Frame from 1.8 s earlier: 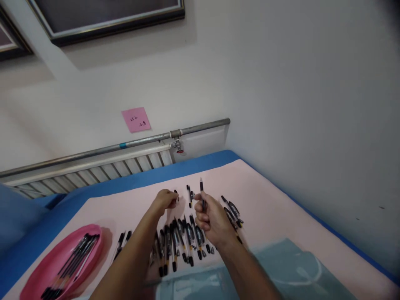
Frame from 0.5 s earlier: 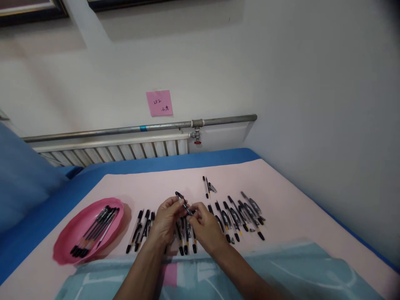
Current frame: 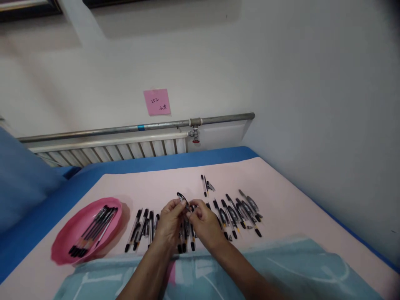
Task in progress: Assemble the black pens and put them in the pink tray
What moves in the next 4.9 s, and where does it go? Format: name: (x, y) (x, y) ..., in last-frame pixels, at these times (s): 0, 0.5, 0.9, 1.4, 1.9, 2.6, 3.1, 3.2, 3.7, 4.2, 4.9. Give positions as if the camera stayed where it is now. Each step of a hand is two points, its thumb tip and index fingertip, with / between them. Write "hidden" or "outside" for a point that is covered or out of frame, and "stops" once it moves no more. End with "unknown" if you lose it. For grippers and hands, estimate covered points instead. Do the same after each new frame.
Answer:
black pen: (191, 209) (117, 197) (103, 214) hidden hidden hidden hidden hidden hidden hidden hidden
black and clear pen cap: (182, 197) (113, 183) (112, 213) hidden hidden hidden hidden hidden hidden hidden hidden
black and clear pen barrel: (204, 185) (204, 185) (204, 185) (202, 187) (193, 185) (234, 189) (238, 189) (239, 189) (223, 190) (195, 208) (194, 210)
thin black ink refill: hidden hidden hidden (208, 184) (208, 184) (208, 184) (204, 187) (202, 188) (186, 176) (168, 186) (169, 188)
left hand: (184, 201)/(182, 203) (132, 190)/(131, 187) (112, 205)/(107, 201) (202, 186)/(201, 185) (199, 187)/(198, 186) (202, 183)/(202, 182) (204, 178)/(200, 179) (202, 181)/(199, 182) (185, 172)/(187, 175) (168, 184)/(166, 185) (168, 185)/(166, 187)
right hand: (188, 211)/(186, 205) (187, 211)/(186, 203) (187, 216)/(184, 211) (199, 212)/(191, 211) (209, 201)/(202, 197) (246, 179)/(241, 181) (252, 177)/(247, 178) (251, 178)/(246, 178) (228, 184)/(224, 187) (194, 206)/(190, 213) (193, 208)/(187, 212)

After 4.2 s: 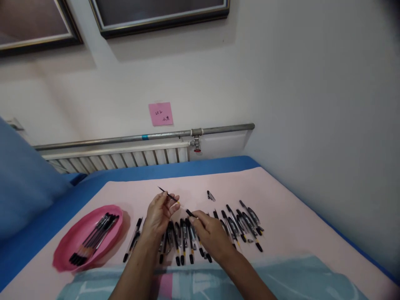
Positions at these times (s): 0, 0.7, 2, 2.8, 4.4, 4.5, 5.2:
black and clear pen barrel: (196, 218) (194, 220) (194, 220) (197, 216) (253, 193) (255, 193) (251, 193)
thin black ink refill: (169, 195) (169, 197) (173, 195) (175, 197) (264, 177) (267, 177) (259, 176)
left hand: (168, 192)/(167, 194) (169, 193)/(167, 195) (177, 196)/(175, 197) (185, 200)/(182, 205) (210, 193)/(210, 194) (209, 194)/(209, 195) (208, 201)/(206, 200)
right hand: (193, 216)/(189, 223) (192, 218)/(186, 222) (193, 217)/(188, 220) (198, 216)/(195, 220) (253, 190)/(250, 192) (254, 190)/(252, 191) (249, 191)/(246, 193)

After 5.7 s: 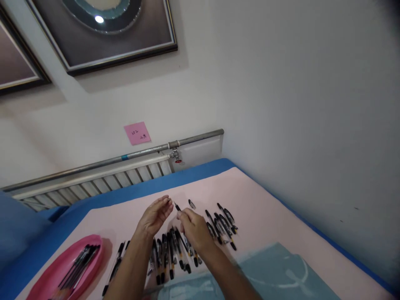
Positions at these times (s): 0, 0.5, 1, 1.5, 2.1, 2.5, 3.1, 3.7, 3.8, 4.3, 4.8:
black and clear pen barrel: (181, 214) (177, 218) (176, 219) (177, 221) (175, 221) (173, 223) (173, 226) stops
small silver pen tip: (168, 200) (169, 208) (168, 210) (169, 212) (170, 215) (168, 216) (165, 217) hidden hidden hidden hidden
left hand: (168, 200)/(168, 197) (167, 207)/(166, 203) (166, 208)/(165, 204) (169, 211)/(170, 210) (170, 214)/(173, 214) (168, 213)/(169, 215) (164, 214)/(168, 213) (163, 213)/(166, 217) (165, 215)/(166, 220) (165, 215)/(168, 216) (166, 216)/(169, 217)
right hand: (181, 211)/(181, 223) (176, 217)/(178, 229) (175, 218)/(176, 229) (177, 221)/(177, 226) (175, 221)/(172, 228) (172, 223)/(167, 225) (170, 225)/(166, 229) (169, 225)/(166, 231) (169, 226)/(166, 232) (170, 225)/(166, 229) (169, 226)/(165, 228)

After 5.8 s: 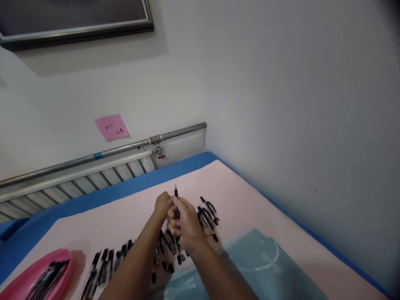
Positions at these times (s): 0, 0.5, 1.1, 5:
black and clear pen barrel: (177, 212) (163, 217) (131, 248) hidden
small silver pen tip: (176, 187) (158, 199) hidden hidden
right hand: (173, 196)/(171, 202) (160, 208)/(157, 219) (134, 249)/(133, 266) outside

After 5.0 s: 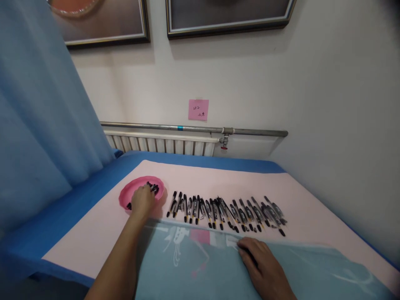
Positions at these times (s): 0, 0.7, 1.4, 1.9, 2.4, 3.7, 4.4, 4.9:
black and clear pen barrel: (171, 203) (173, 198) (193, 190) (208, 191) (199, 200) (194, 204) (200, 200) (199, 195)
thin black ink refill: hidden hidden hidden hidden hidden (177, 183) (195, 191) (194, 186)
right hand: (242, 249)/(237, 245) (239, 246)/(235, 243) (195, 191)/(190, 195) (206, 191)/(205, 196) (199, 199)/(197, 204) (194, 203)/(192, 210) (198, 198)/(197, 206) (199, 196)/(198, 203)

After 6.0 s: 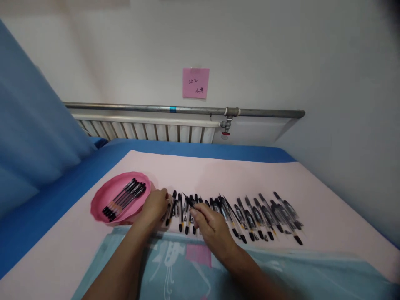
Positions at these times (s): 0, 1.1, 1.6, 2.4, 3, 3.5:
small silver pen tip: hidden (184, 192) (188, 195) (190, 195) stops
left hand: (166, 199)/(167, 199) (182, 189)/(182, 187) (186, 192)/(185, 189) (192, 192)/(189, 193) stops

